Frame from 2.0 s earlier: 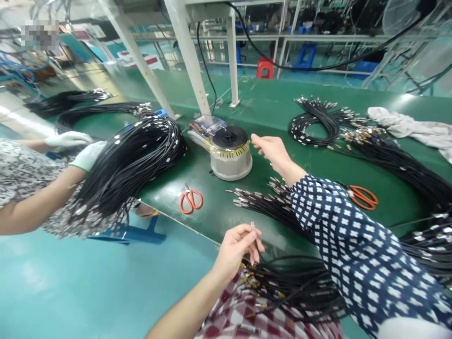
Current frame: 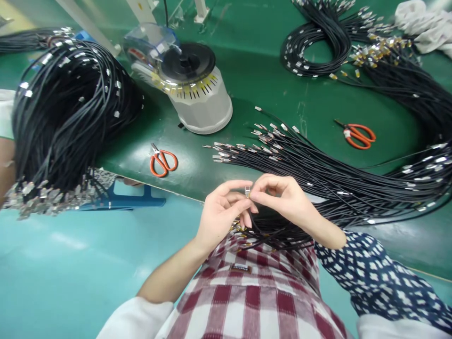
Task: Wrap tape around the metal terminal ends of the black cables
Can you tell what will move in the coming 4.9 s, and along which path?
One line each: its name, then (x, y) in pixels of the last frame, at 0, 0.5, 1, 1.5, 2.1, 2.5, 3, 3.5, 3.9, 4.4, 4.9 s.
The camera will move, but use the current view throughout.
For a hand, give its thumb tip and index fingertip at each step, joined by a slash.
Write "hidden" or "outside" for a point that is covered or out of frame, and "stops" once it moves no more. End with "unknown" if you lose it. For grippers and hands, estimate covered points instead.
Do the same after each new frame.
black cable with metal terminal: hidden hidden hidden hidden hidden hidden hidden (266, 171) (233, 180) (252, 200) (252, 203)
left hand: (252, 198)/(251, 185) (250, 193)/(250, 186) (253, 201)/(243, 202) (254, 199)/(243, 201) (254, 200)/(248, 202) (258, 207)/(252, 210) (253, 204)/(252, 209) (234, 205)/(225, 215) (243, 185)/(245, 187) (259, 209)/(250, 181) (259, 211)/(250, 183)
right hand: (249, 194)/(255, 200) (248, 193)/(254, 203) (250, 193)/(252, 202) (251, 192)/(250, 197) (251, 193)/(254, 200) (250, 199)/(251, 200) (257, 180)/(254, 183) (261, 169)/(264, 171) (267, 196)/(268, 194) (261, 195)/(263, 184) (260, 197)/(266, 186)

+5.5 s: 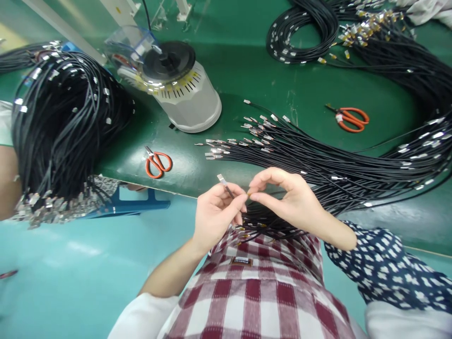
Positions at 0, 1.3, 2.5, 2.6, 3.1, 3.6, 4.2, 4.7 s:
black cable with metal terminal: (230, 192) (245, 193) (246, 189) (245, 188) (241, 189) (244, 193) (245, 191) (248, 215)
piece of yellow tape: (249, 196) (247, 190) (247, 185) (247, 184) (242, 184) (243, 187) stops
left hand: (247, 194)/(243, 196) (251, 199)/(250, 174) (249, 191)/(243, 194) (247, 189)/(241, 194) (246, 190)/(238, 195) (247, 193)/(247, 198) stops
right hand: (254, 193)/(253, 191) (250, 186)/(258, 178) (251, 181)/(260, 177) (255, 176)/(257, 172) (246, 184)/(246, 186) (244, 185)/(247, 191) (245, 187)/(248, 189) (242, 184)/(245, 186)

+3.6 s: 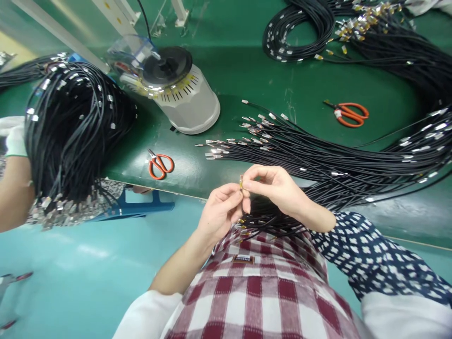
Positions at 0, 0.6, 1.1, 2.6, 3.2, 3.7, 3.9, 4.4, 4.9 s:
black cable with metal terminal: (242, 190) (243, 189) (247, 212) hidden hidden hidden hidden hidden hidden
black cable with metal terminal: hidden hidden hidden (242, 175) (233, 184) (230, 182) (229, 183) (230, 183) (237, 187)
piece of yellow tape: hidden hidden hidden hidden hidden hidden hidden (184, 66) (242, 180)
left hand: (245, 190)/(246, 196) (249, 191)/(246, 193) (245, 189)/(246, 195) (228, 170)/(232, 171) (235, 179)/(238, 180) (232, 179)/(235, 180) (232, 179)/(235, 180) (233, 180)/(235, 180) (239, 186)/(240, 174)
right hand: (242, 183)/(246, 189) (243, 184)/(246, 187) (240, 182)/(243, 184) (255, 181)/(259, 188) (200, 72)/(206, 85) (190, 74)/(196, 85) (188, 59)/(193, 71) (183, 73)/(182, 68) (241, 181)/(246, 183)

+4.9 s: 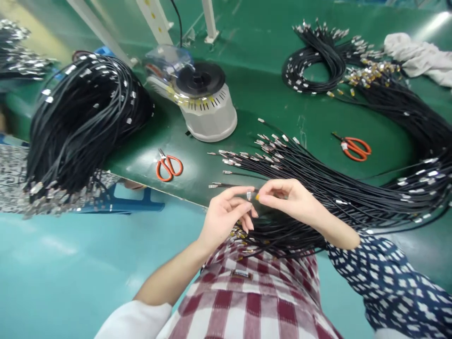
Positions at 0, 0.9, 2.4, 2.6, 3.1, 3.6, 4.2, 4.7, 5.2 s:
black cable with metal terminal: hidden hidden hidden hidden hidden hidden (252, 193) (248, 192) (244, 203)
left hand: (253, 203)/(253, 190) (256, 207)/(259, 190) (255, 208)/(244, 207) (255, 206)/(248, 208) (258, 208)/(252, 207) (260, 211)/(258, 214) (231, 221)/(230, 227) (231, 188)/(232, 184) (250, 198)/(248, 194)
right hand: (258, 198)/(260, 201) (257, 200)/(260, 207) (256, 201)/(256, 206) (255, 201)/(256, 206) (256, 201)/(259, 208) (256, 205)/(258, 208) (253, 192)/(257, 192) (260, 193)/(263, 194) (271, 196)/(262, 187)

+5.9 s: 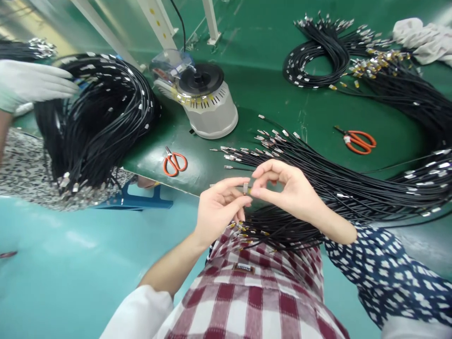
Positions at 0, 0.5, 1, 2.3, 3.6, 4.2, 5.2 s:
black cable with metal terminal: hidden hidden hidden hidden (245, 189) (236, 171) (232, 181)
left hand: (253, 196)/(250, 181) (255, 196)/(252, 181) (252, 191)/(253, 183) (251, 194)/(243, 197) (227, 211)/(226, 218) (234, 174)/(236, 175) (232, 172)/(237, 175)
right hand: (250, 191)/(255, 179) (254, 190)/(256, 180) (253, 190)/(255, 182) (248, 187)/(250, 193) (246, 188)/(248, 187) (250, 185)/(252, 190) (207, 96)/(213, 104)

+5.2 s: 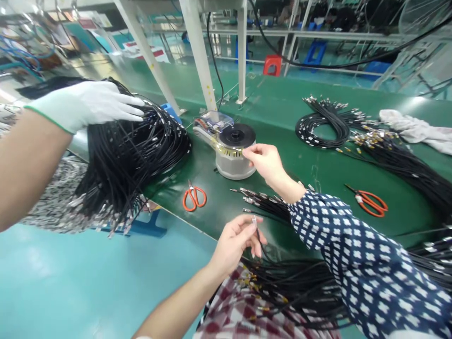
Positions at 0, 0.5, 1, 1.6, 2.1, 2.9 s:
black cable with metal terminal: (256, 230) (268, 236) (270, 236) (266, 234) (265, 235) (267, 240)
piece of yellow tape: (242, 153) (275, 235) (272, 231) (268, 229) (266, 229) (266, 235)
left hand: (258, 222)/(260, 224) (270, 233)/(269, 229) (270, 236)/(273, 228) (267, 230)/(268, 227) (266, 230)/(266, 225) (272, 242)/(266, 243)
right hand: (243, 152)/(246, 157) (275, 237)/(278, 239) (275, 233)/(277, 238) (272, 230)/(271, 236) (271, 229)/(269, 233) (269, 234)/(271, 240)

